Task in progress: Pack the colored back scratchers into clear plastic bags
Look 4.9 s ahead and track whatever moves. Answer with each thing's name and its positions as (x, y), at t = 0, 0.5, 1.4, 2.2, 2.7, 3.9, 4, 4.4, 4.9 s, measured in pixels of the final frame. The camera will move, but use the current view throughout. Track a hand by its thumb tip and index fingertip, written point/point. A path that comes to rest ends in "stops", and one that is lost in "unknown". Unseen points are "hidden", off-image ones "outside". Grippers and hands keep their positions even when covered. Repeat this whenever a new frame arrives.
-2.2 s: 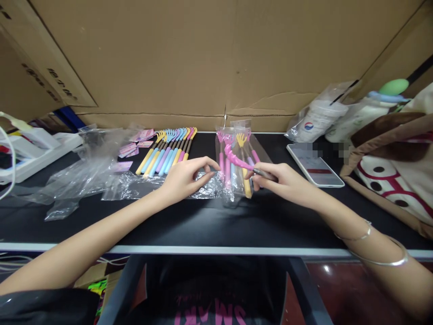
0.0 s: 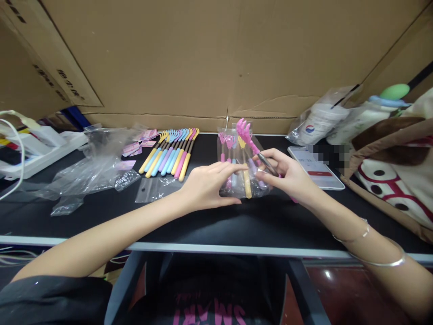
pink back scratcher: (268, 165) (276, 159) (270, 174) (270, 178) (267, 181) stops
clear plastic bag: (196, 183) (197, 180) (188, 176) (186, 173) (187, 174) (188, 171) stops
left hand: (237, 201)/(244, 169) (234, 185)/(240, 166) (220, 177)/(225, 163) (217, 171)/(220, 156) (220, 180)/(225, 165) (218, 176)/(226, 165) (216, 174)/(225, 163) (213, 167)/(223, 160) (215, 170)/(223, 161)
right hand: (254, 175)/(255, 162) (261, 162)/(258, 157) (256, 168)/(254, 168) (260, 179)/(262, 176) (259, 182)/(259, 183) (258, 178)/(257, 180) stops

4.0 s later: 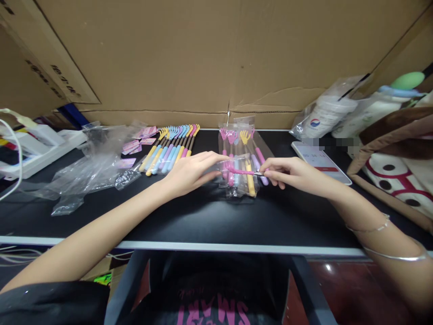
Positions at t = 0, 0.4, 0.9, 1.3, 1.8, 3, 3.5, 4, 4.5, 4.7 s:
pink back scratcher: (269, 175) (269, 175) (270, 175) (267, 177) (264, 176) (258, 178) (257, 173) (260, 177) (261, 175) (259, 173)
left hand: (219, 171)/(228, 160) (215, 164)/(225, 157) (217, 167)/(225, 158) (226, 179)/(236, 169) (228, 183)/(236, 164) (221, 176)/(227, 166) (215, 172)/(221, 163) (219, 175)/(224, 167) stops
right hand: (263, 175)/(260, 176) (263, 172)/(262, 175) (263, 172)/(262, 176) (258, 176)/(258, 178) (253, 178)/(251, 175) (259, 181)/(249, 175) (265, 179)/(265, 175) (265, 181)/(265, 179) (264, 179)/(267, 179) (263, 175)/(263, 176)

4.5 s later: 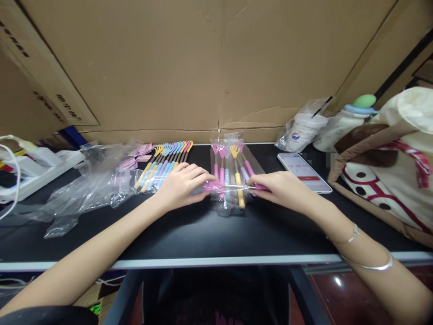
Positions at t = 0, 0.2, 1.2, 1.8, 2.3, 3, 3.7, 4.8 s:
pink back scratcher: (248, 187) (246, 185) (238, 192) (244, 181) (243, 186) (231, 181) (228, 187) (229, 177)
clear plastic bag: (189, 182) (188, 181) (189, 188) (198, 177) (200, 184) (199, 185) (199, 188) (210, 180)
left hand: (208, 188)/(213, 180) (207, 187)/(214, 178) (220, 203)/(234, 189) (200, 181)/(212, 166) (207, 188)/(217, 178) (202, 184)/(210, 177) (206, 193)/(216, 183) (196, 182)/(206, 172)
right hand: (251, 190)/(254, 190) (249, 187)/(251, 188) (242, 192)/(240, 190) (253, 181)/(251, 180) (247, 190)/(244, 186) (255, 183)/(262, 186) (251, 184)/(256, 188) (259, 177)/(259, 177)

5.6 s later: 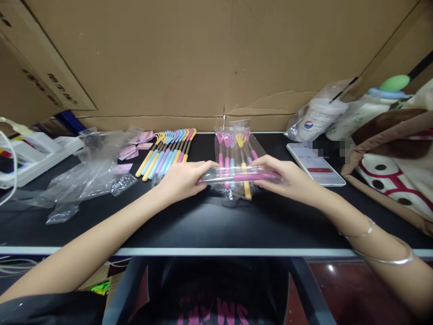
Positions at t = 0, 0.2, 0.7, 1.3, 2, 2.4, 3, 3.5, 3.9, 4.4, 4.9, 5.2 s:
pink back scratcher: (229, 178) (230, 177) (230, 173) (229, 178) (228, 178) (232, 162) (225, 169) (219, 177) (217, 175) (210, 171) stops
clear plastic bag: (216, 176) (219, 174) (220, 174) (217, 185) (213, 187) (223, 165) (225, 166) (218, 172) (214, 169) (209, 165) stops
left hand: (201, 180)/(215, 169) (201, 181)/(213, 167) (211, 185)/(216, 168) (220, 184)/(225, 175) (221, 192)/(223, 188) (217, 174)/(219, 169) (219, 154)/(224, 157) (215, 166)/(227, 159) (219, 203)/(227, 203) (221, 210)/(218, 203) (222, 205)/(215, 201) (216, 194)/(211, 198)
right hand: (256, 181)/(251, 170) (259, 178)/(253, 163) (265, 156)/(263, 150) (270, 150)/(265, 146) (265, 150)/(259, 154) (274, 148)/(269, 153) (247, 195)/(244, 197) (237, 197)/(234, 199) (235, 194)/(233, 196) (230, 191)/(228, 192) (227, 192)/(226, 193) (226, 190)/(226, 192)

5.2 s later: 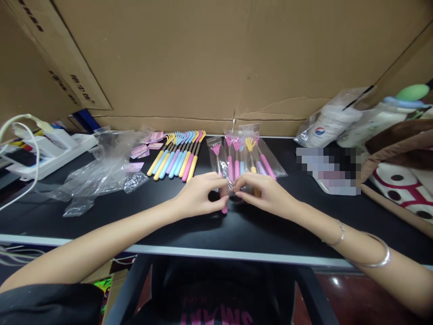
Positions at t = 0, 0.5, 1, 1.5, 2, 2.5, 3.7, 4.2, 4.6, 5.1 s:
pink back scratcher: (220, 173) (221, 173) (222, 174) (224, 174) (226, 173) (223, 167) (225, 166) (229, 161) stops
clear plastic bag: (219, 167) (220, 168) (222, 169) (223, 169) (225, 168) (223, 163) (226, 154) (230, 140) (228, 145) (231, 144)
left hand: (226, 197)/(222, 201) (225, 191)/(224, 189) (227, 193)/(226, 196) (231, 194)/(218, 198) (231, 198)/(227, 196) (234, 184)/(229, 179) (231, 195)/(231, 182) (234, 203)/(234, 183) (233, 194)/(235, 178) (231, 193)/(236, 177)
right hand: (237, 193)/(237, 195) (235, 190)/(237, 190) (235, 189)/(236, 192) (238, 184)/(240, 192) (241, 178)/(240, 188) (238, 182)/(236, 188) (231, 198)/(235, 199) (235, 190)/(239, 192) stops

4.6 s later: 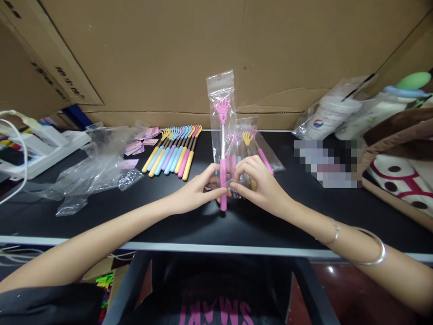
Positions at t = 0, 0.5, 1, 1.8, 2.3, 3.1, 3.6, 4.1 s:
pink back scratcher: (223, 156) (224, 156) (224, 158) (221, 163) (221, 163) (223, 165) (224, 162) (233, 157)
clear plastic bag: (223, 138) (227, 137) (226, 137) (221, 145) (222, 148) (225, 151) (224, 149) (232, 145)
left hand: (229, 188)/(231, 173) (227, 188)/(232, 171) (227, 191)/(232, 175) (230, 196)/(230, 175) (229, 194)/(229, 179) (229, 192)/(232, 178) (230, 189)/(230, 178) (230, 174)/(235, 172)
right hand: (231, 183)/(238, 184) (230, 186)/(237, 189) (232, 187)/(239, 183) (234, 186)/(234, 167) (232, 186)/(233, 166) (232, 185)/(232, 171) (233, 182)/(234, 173) (234, 178)/(237, 174)

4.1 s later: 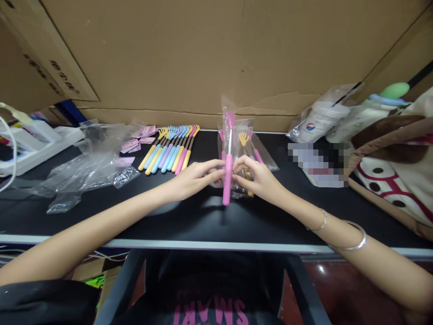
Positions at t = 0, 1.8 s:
pink back scratcher: (229, 156) (243, 159)
clear plastic bag: (229, 144) (243, 154)
left hand: (226, 173)/(232, 171) (233, 159)/(249, 154)
right hand: (231, 177)/(233, 172) (252, 147)/(240, 169)

